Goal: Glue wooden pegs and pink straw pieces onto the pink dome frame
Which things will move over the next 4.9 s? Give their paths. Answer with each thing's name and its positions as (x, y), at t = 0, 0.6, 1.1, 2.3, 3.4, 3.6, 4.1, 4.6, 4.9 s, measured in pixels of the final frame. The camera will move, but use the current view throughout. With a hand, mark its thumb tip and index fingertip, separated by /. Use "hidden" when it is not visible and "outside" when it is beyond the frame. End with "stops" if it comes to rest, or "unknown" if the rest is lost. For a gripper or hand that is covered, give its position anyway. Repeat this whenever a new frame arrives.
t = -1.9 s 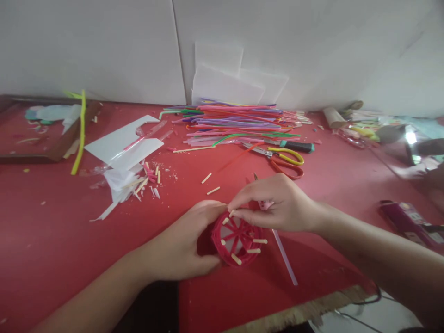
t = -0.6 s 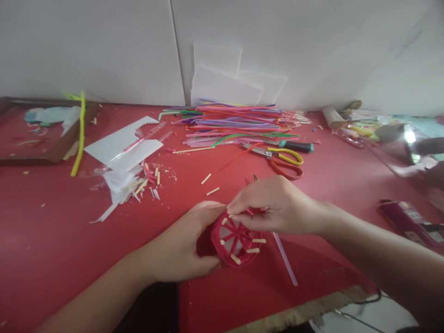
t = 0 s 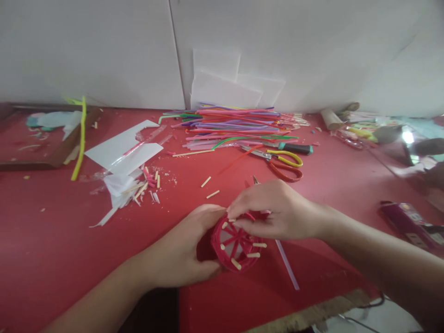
short wooden peg: (206, 182) (206, 182) (205, 182) (247, 171) (247, 216) stops
left hand: (225, 260)/(242, 225) (224, 262)/(244, 218) (224, 263)/(248, 220) (223, 263)/(242, 219) (222, 260)/(246, 215) stops
right hand: (238, 224)/(230, 225) (241, 186)/(232, 189) (211, 179)/(204, 181) (246, 172)/(246, 168) (253, 218)/(248, 216) (252, 220)/(247, 219) (252, 221)/(249, 223) stops

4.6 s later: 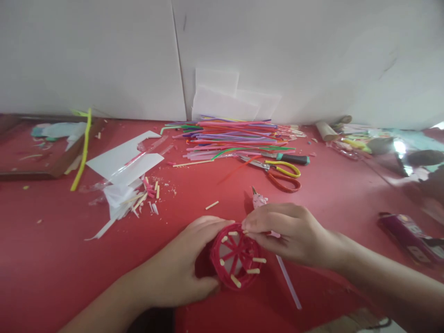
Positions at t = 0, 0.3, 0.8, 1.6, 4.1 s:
short wooden peg: (246, 231) (246, 231) (233, 224) stops
short wooden peg: (212, 205) (212, 205) (212, 205) (242, 181) (242, 227)
left hand: (224, 276)/(246, 230) (223, 278)/(246, 229) (219, 279)/(244, 232) (225, 280)/(232, 219) unknown
right hand: (253, 237)/(248, 238) (252, 236)/(248, 237) (243, 197)/(237, 199) (249, 185)/(241, 178) (250, 227)/(243, 228)

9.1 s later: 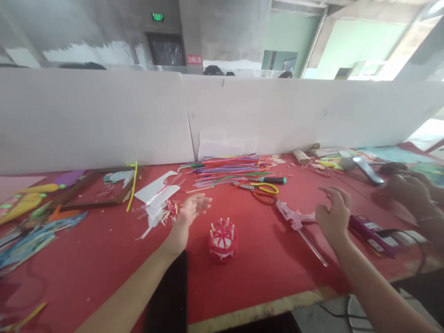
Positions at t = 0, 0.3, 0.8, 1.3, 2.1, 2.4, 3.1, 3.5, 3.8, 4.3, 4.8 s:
pink dome frame: (223, 242) (223, 242) (223, 240) (224, 242) (225, 239) (225, 238) (225, 238) (224, 237) (222, 239) (220, 227) (220, 227)
left hand: (182, 209)/(204, 198) (182, 207)/(207, 200) (219, 269)/(222, 212) (224, 273)/(222, 215) (224, 276)/(223, 213) (225, 267)/(222, 210) (227, 269)/(226, 215) (230, 266)/(230, 221) (229, 271)/(227, 218) (216, 257)/(216, 209) (184, 244)/(215, 216)
right hand: (318, 205)/(314, 191) (249, 187)/(246, 184) (230, 205)/(224, 209) (228, 205)/(221, 211) (228, 206)/(222, 210) (240, 215)/(230, 213) (239, 229)/(221, 215) (238, 229)/(220, 216) (242, 212)/(229, 201) (244, 222)/(237, 210) (243, 216)/(225, 210)

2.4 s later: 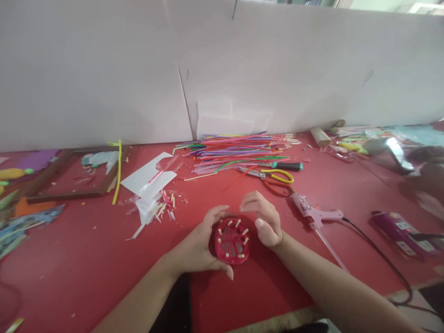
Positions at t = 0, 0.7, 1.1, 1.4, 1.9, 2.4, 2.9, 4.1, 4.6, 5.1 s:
left hand: (235, 280)/(228, 208) (237, 285)/(233, 213) (241, 284)/(239, 222) (239, 286)/(234, 217) (225, 279)/(220, 206) (180, 273)/(221, 219) (185, 277)/(223, 222) (195, 252)/(221, 222) (196, 247)/(219, 222) (202, 253)/(222, 224)
right hand: (255, 221)/(240, 214) (255, 241)/(229, 221) (252, 240)/(228, 221) (260, 220)/(241, 203) (257, 224)/(248, 209) (259, 224)/(233, 211) (256, 221)/(230, 212) (261, 204)/(237, 207) (261, 204)/(236, 209) (257, 224)/(228, 215)

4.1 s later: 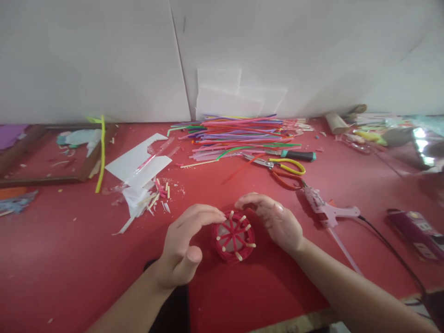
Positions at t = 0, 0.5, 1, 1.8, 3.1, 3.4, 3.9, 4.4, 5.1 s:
left hand: (192, 271)/(224, 222) (193, 263)/(222, 221) (202, 271)/(226, 224) (204, 272)/(227, 224) (212, 234)/(223, 211) (208, 228)/(227, 212) (207, 226)/(225, 213) (208, 227)/(225, 213) (216, 237)/(226, 213)
right hand: (275, 202)/(243, 203) (274, 202)/(242, 205) (271, 229)/(233, 214) (271, 239)/(239, 213) (275, 247)/(248, 232) (275, 247)/(249, 234) (275, 245)/(253, 235) (274, 244)/(258, 236) (274, 268)/(257, 253)

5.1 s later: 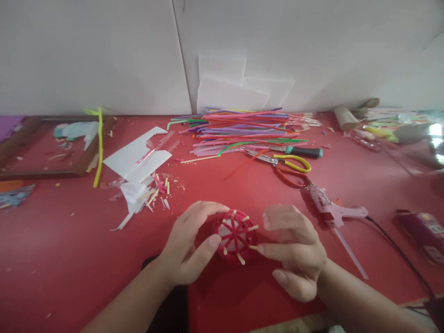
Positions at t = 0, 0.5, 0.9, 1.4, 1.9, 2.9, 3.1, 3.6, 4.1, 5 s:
left hand: (217, 237)/(228, 212) (219, 236)/(228, 212) (217, 234)/(229, 213) (214, 243)/(229, 218) (213, 248)/(228, 222) (214, 248)/(227, 224) (212, 247)/(228, 225) (208, 252)/(213, 191) (213, 252)/(217, 193) (193, 261)/(224, 224)
right hand: (278, 271)/(260, 256) (279, 273)/(260, 258) (272, 267)/(249, 239) (292, 242)/(254, 219) (284, 238)/(249, 222) (274, 248)/(242, 218) (274, 256)/(245, 222) (274, 253)/(250, 217) (272, 253)/(246, 216) (270, 258)/(245, 226)

